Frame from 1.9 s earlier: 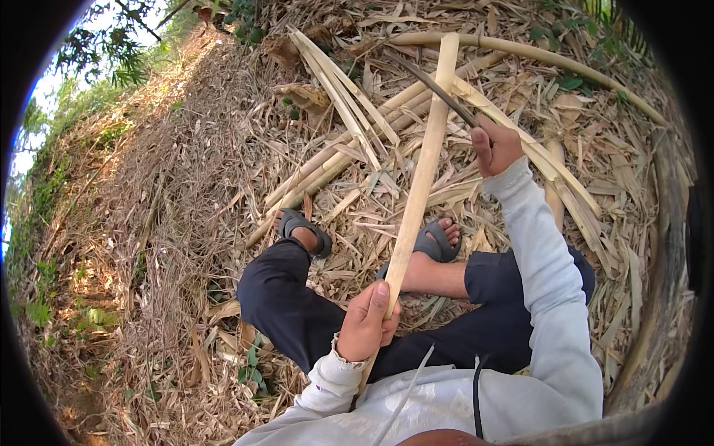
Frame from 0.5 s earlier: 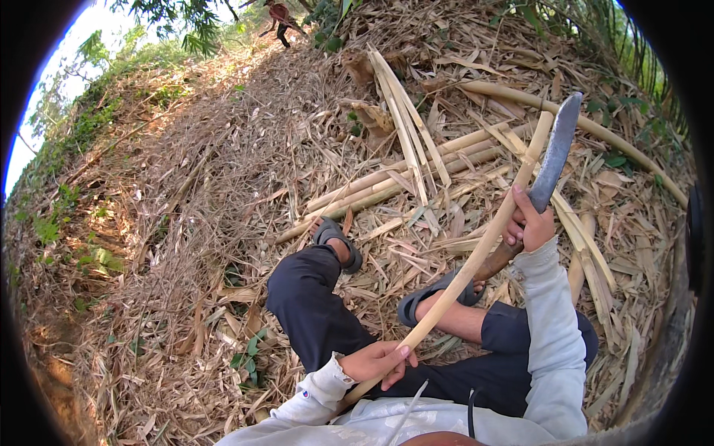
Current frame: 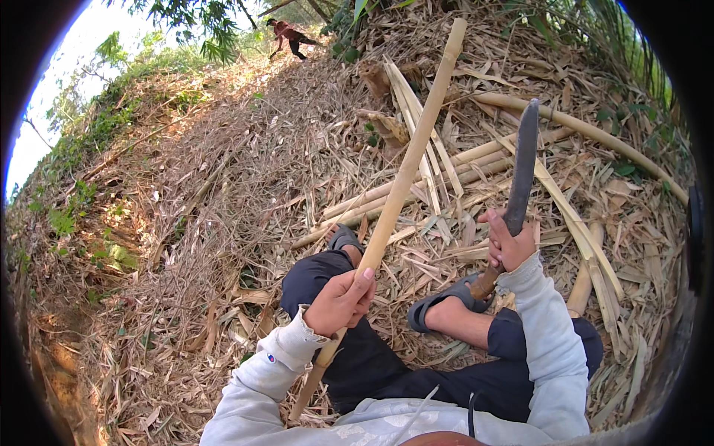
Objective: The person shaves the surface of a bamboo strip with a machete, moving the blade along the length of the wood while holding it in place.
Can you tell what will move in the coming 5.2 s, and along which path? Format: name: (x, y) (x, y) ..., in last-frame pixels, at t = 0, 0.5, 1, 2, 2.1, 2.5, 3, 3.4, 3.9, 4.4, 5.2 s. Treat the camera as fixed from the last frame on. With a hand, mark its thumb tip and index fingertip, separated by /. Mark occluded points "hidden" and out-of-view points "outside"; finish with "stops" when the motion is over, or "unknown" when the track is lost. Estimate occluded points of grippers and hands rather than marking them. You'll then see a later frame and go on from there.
bamboo strip: (390, 212) (458, 266) (463, 255) (442, 245) (444, 246) (443, 245) (444, 236) (443, 240) (447, 230) (451, 224) (443, 224)
machete: (518, 201) (513, 208) (522, 204) (400, 300) (402, 300) (416, 296) (424, 255) (423, 278) (433, 254) (433, 269) (419, 260)
left hand: (367, 269)/(367, 296) (430, 279)/(442, 295) (409, 321)/(406, 348) (418, 272)/(430, 290) (419, 272)/(429, 290) (421, 273)/(429, 292) (414, 287)/(425, 303) (415, 288)/(425, 305) (411, 293)/(421, 316) (416, 290)/(425, 310) (408, 288)/(420, 309)
right hand: (491, 211)/(482, 221) (484, 223)/(489, 228) (497, 212)/(495, 220) (417, 319)/(444, 292) (418, 319)/(444, 292) (429, 304)/(459, 280) (447, 277)/(475, 264) (440, 297)/(467, 270) (459, 263)/(481, 256) (451, 285)/(477, 261) (439, 277)/(465, 263)

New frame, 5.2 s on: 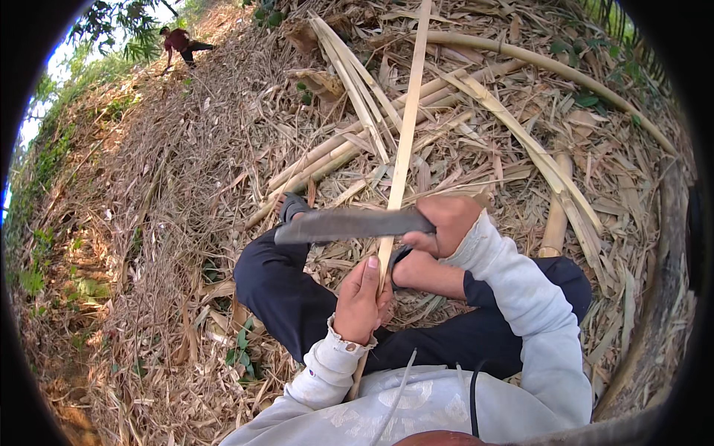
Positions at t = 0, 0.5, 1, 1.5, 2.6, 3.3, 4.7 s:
bamboo strip: (399, 178) (423, 155) (451, 152) (345, 176) (214, 184) (241, 211) (195, 214)
machete: (377, 223) (417, 180) (437, 188) (421, 176) (401, 213) (401, 205) (448, 209)
left hand: (370, 258)/(388, 279) (382, 268)/(395, 291) (398, 274)/(410, 296) (336, 187)/(357, 209) (240, 209)/(279, 202) (241, 219)/(283, 216) (201, 197)/(202, 231)
right hand: (403, 240)/(432, 219) (442, 192)/(463, 183) (463, 195)/(481, 184) (404, 223)/(423, 232) (379, 285)/(381, 267) (380, 302)/(415, 271) (431, 196)/(430, 212)

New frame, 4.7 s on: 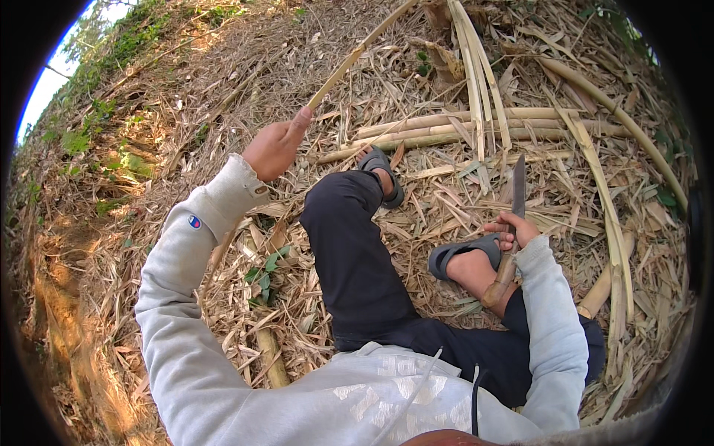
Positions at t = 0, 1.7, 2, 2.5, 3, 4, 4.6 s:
bamboo strip: (292, 125) (486, 219) (495, 207) (475, 223) (483, 209) (480, 217) (469, 225)
machete: (517, 223) (532, 162) (472, 216) (510, 180) (461, 221) (490, 194) (465, 216)
left hand: (307, 111)/(291, 144) (464, 243)/(457, 257) (465, 225)/(459, 258) (461, 232)/(469, 271) (455, 237)/(464, 276) (452, 241)/(463, 281) (448, 242)/(460, 272)
right hand: (507, 204)/(500, 218) (523, 200)/(540, 211) (486, 229)/(510, 225) (508, 207)/(524, 214) (487, 227)/(511, 226) (494, 222)/(509, 227) (473, 239)/(493, 235)

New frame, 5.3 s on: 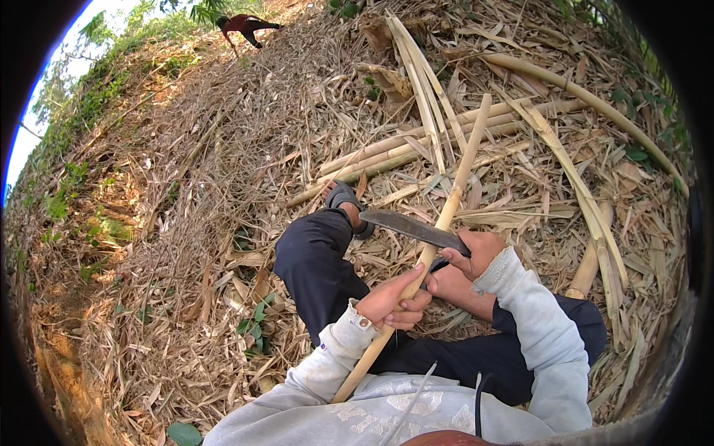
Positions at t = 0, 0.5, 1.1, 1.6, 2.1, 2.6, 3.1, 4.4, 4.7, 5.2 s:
bamboo strip: (434, 245) (441, 239) (449, 242) (443, 237) (438, 236) (441, 229) (443, 229) (428, 246) (427, 246) (417, 249)
machete: (430, 234) (422, 257) (464, 198) (497, 163) (464, 187) (427, 250) (482, 176) (445, 208) (444, 211) (456, 193)
left hand: (418, 264)/(433, 290) (421, 264)/(432, 291) (430, 269)/(438, 295) (424, 267)/(430, 295) (420, 265)/(427, 291) (414, 277)/(416, 299) (415, 277)/(417, 302) (419, 285)/(412, 284) (416, 287)/(412, 283) (401, 300)/(399, 296)
right hand: (443, 255)/(463, 247) (443, 262)/(466, 248) (471, 222)/(487, 228) (497, 191)/(508, 210) (468, 220)/(486, 224) (455, 242)/(476, 237) (479, 214)/(492, 223) (454, 237)/(477, 239) (455, 238)/(479, 237) (474, 205)/(493, 218)

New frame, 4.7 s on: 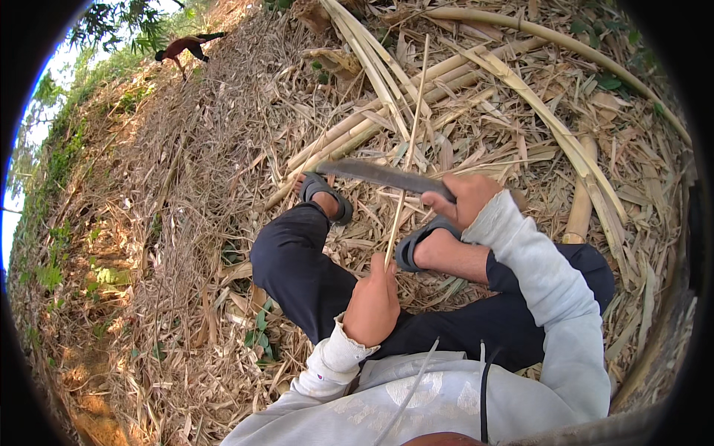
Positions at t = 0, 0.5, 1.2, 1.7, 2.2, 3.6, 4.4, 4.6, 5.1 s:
bamboo strip: (396, 223) (388, 227) (420, 228) (400, 207) (412, 197) (395, 232) (406, 230) (386, 227) (387, 225)
machete: (407, 182) (418, 160) (484, 133) (459, 122) (389, 223) (432, 138) (477, 129) (460, 132) (464, 138)
left hand: (395, 268)/(389, 265) (382, 284)/(380, 280) (368, 277)/(404, 298) (384, 224)/(396, 254) (392, 232)/(404, 261) (384, 270)/(388, 294) (377, 263)/(396, 293) (362, 255)/(383, 284) (381, 258)/(384, 285)
right hand: (423, 209)/(452, 200) (439, 168)/(464, 176) (457, 137)/(456, 149) (445, 160)/(444, 163) (410, 245)/(442, 211) (454, 157)/(470, 164) (467, 128)/(466, 158) (460, 137)/(447, 160) (469, 131)/(434, 159)

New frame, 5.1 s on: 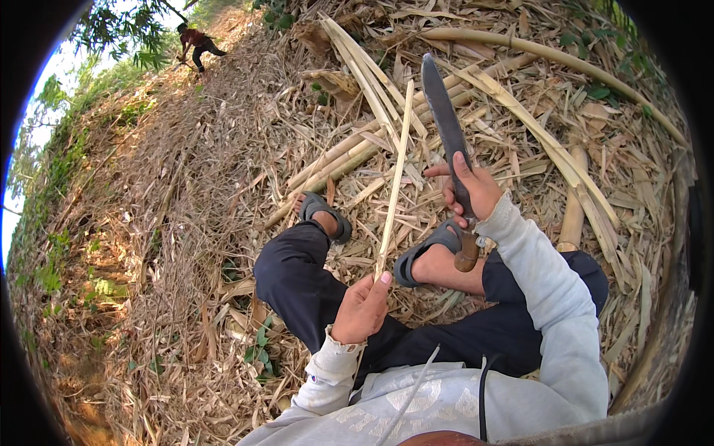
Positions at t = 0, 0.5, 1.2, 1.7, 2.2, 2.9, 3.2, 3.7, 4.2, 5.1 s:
bamboo strip: (386, 240) (392, 241) (419, 208) (416, 210) (417, 213) (406, 219) (407, 222) (403, 213) (409, 231) (406, 246)
machete: (457, 156) (451, 157) (401, 224) (399, 227) (401, 238) (393, 245) (395, 252) (410, 227) (444, 143) (435, 145)
left hand: (381, 270)/(383, 296) (386, 236)/(394, 270) (411, 242)/(415, 269) (407, 242)/(414, 267) (411, 247)/(417, 271) (403, 256)/(410, 271) (404, 260)/(405, 267) (400, 246)/(404, 269) (402, 265)/(402, 288) (391, 264)/(399, 295)
right hand: (462, 150)/(429, 177) (467, 147)/(432, 181) (416, 244)/(447, 218) (412, 246)/(443, 222) (417, 256)/(448, 222) (407, 262)/(441, 237) (406, 271)/(441, 238) (422, 236)/(457, 207) (450, 171)/(477, 180) (448, 158)/(470, 178)

